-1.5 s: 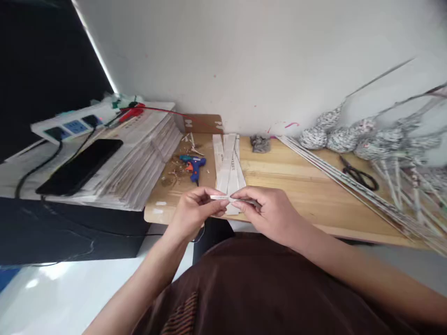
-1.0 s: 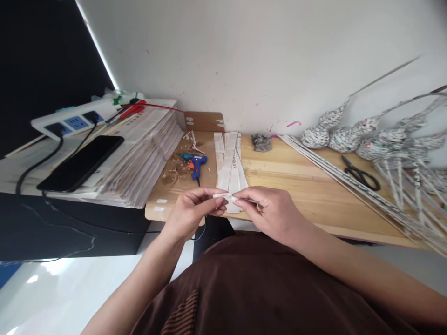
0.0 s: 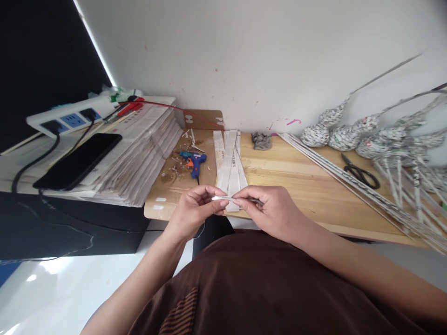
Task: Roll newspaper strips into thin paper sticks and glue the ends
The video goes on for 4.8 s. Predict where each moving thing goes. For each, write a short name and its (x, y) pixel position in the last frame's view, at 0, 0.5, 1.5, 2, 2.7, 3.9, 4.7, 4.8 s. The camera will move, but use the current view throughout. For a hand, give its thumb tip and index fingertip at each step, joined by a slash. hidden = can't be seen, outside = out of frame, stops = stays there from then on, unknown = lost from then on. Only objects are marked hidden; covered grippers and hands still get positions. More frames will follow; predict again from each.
thin rolled newspaper stick: (233, 199) (234, 203) (238, 201) (237, 202) (244, 198) (252, 198) (258, 197) (260, 201)
left hand: (228, 202)/(225, 197) (231, 205)/(227, 202) (227, 210)/(224, 180) (231, 203)/(226, 181) (232, 200)/(227, 171) (245, 187)/(240, 179) (248, 194)/(244, 178) (255, 196)/(255, 191)
right hand: (238, 202)/(233, 203) (236, 203)/(237, 210) (241, 197)/(242, 207) (239, 208)/(236, 207) (244, 202)/(239, 211) (255, 205)/(254, 216) (261, 203)/(263, 217) (260, 203)/(262, 218)

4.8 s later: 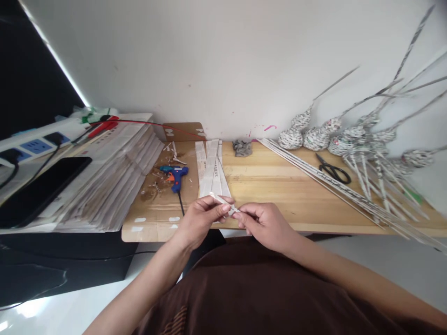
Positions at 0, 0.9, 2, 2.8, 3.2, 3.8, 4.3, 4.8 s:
thin rolled newspaper stick: (237, 211) (304, 184) hidden hidden hidden hidden hidden hidden
left hand: (230, 207)/(231, 201) (221, 170)/(220, 168) (186, 183)/(181, 180) (164, 184)/(165, 187) (189, 184)/(184, 191) (170, 188)/(178, 184) (189, 179)/(193, 173) (174, 150)/(178, 148)
right hand: (237, 213)/(241, 228) (308, 184)/(300, 187) (272, 184)/(268, 185) (230, 174)/(228, 174) stops

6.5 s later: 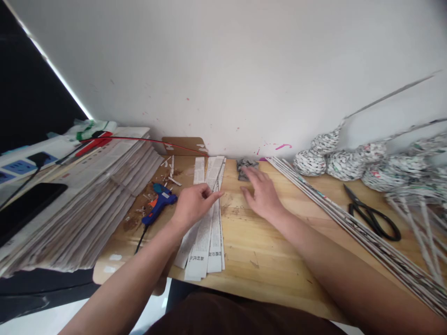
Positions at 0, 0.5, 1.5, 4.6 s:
crumpled grey cloth: (247, 168) (253, 177) (242, 184) (254, 177)
left hand: (220, 194)/(211, 200) (246, 180)/(249, 182) (235, 191)/(237, 191) (266, 206)/(264, 185)
right hand: (244, 188)/(241, 172) (254, 185)/(253, 170) (243, 190)/(240, 184) (251, 180)/(249, 169)

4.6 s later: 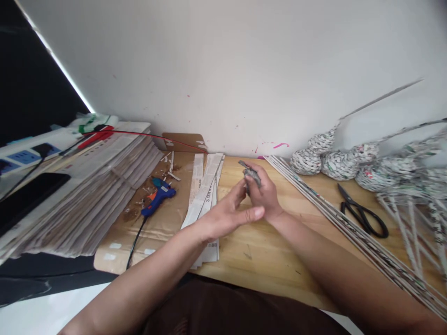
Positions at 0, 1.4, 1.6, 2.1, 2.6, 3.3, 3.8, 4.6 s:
long newspaper strip with green print: hidden (179, 203) (173, 197) (183, 202) (211, 210) (239, 191) (236, 190) (259, 169)
newspaper strip with orange headline: hidden (181, 198) (174, 190) (186, 192) (214, 202) (208, 200) (200, 202) (188, 205)
small stack of newspaper strips: (205, 203) (205, 203) (202, 216) (198, 222) (193, 230) stops
left hand: (259, 200)/(259, 181) (188, 170)/(185, 156) (180, 166)/(181, 148) (197, 172)/(199, 145) (224, 196)/(217, 158) (216, 179)/(212, 184) unknown
right hand: (247, 176)/(245, 165) (230, 226)/(220, 189) (214, 227)/(216, 187) (200, 224)/(206, 181) (228, 176)/(223, 189) (237, 175)/(239, 180) (234, 185)/(232, 184) (265, 162)/(264, 152)

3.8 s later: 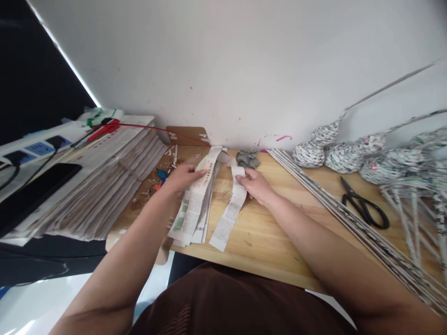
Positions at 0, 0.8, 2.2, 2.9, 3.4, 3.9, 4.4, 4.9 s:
long newspaper strip with green print: (238, 181) (261, 161) (257, 163) (260, 160) (301, 112) (219, 168) (199, 201) (227, 184)
newspaper strip with orange headline: (203, 193) (192, 195) (206, 195) (204, 182) (220, 179) (219, 176) (216, 171) (213, 165)
right hand: (236, 176)/(234, 175) (267, 153)/(266, 143) (255, 158)/(248, 156) (258, 160)/(248, 154) (337, 114)/(326, 105) (227, 190)/(207, 176) (225, 193)/(212, 213) (255, 170)/(243, 148)

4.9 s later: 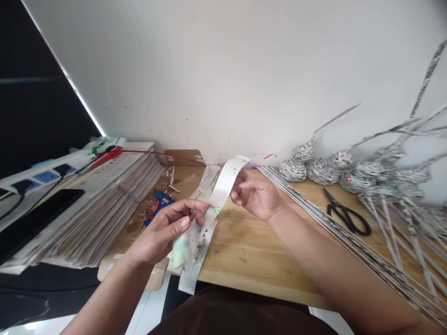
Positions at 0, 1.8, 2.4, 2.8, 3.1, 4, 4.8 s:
long newspaper strip with green print: (217, 200) (218, 249) (230, 268) (229, 267) (235, 268) (233, 253) (206, 223)
newspaper strip with orange headline: (204, 184) (184, 210) (191, 200) (199, 201) (207, 184) (192, 191) hidden
small stack of newspaper strips: (198, 214) (198, 214) (198, 214) (195, 218) (193, 230) (192, 225) (189, 226)
left hand: (191, 219)/(204, 207) (160, 260)/(161, 258) (165, 232)/(173, 214) (190, 235)/(191, 225) (214, 205)/(224, 196) (216, 190)/(218, 184) (228, 172)/(227, 174)
right hand: (240, 187)/(229, 169) (237, 178)/(234, 180) (215, 227)/(210, 227) (206, 235)/(202, 237) (211, 242)/(206, 244) (218, 216)/(215, 218) (196, 243)/(189, 251)

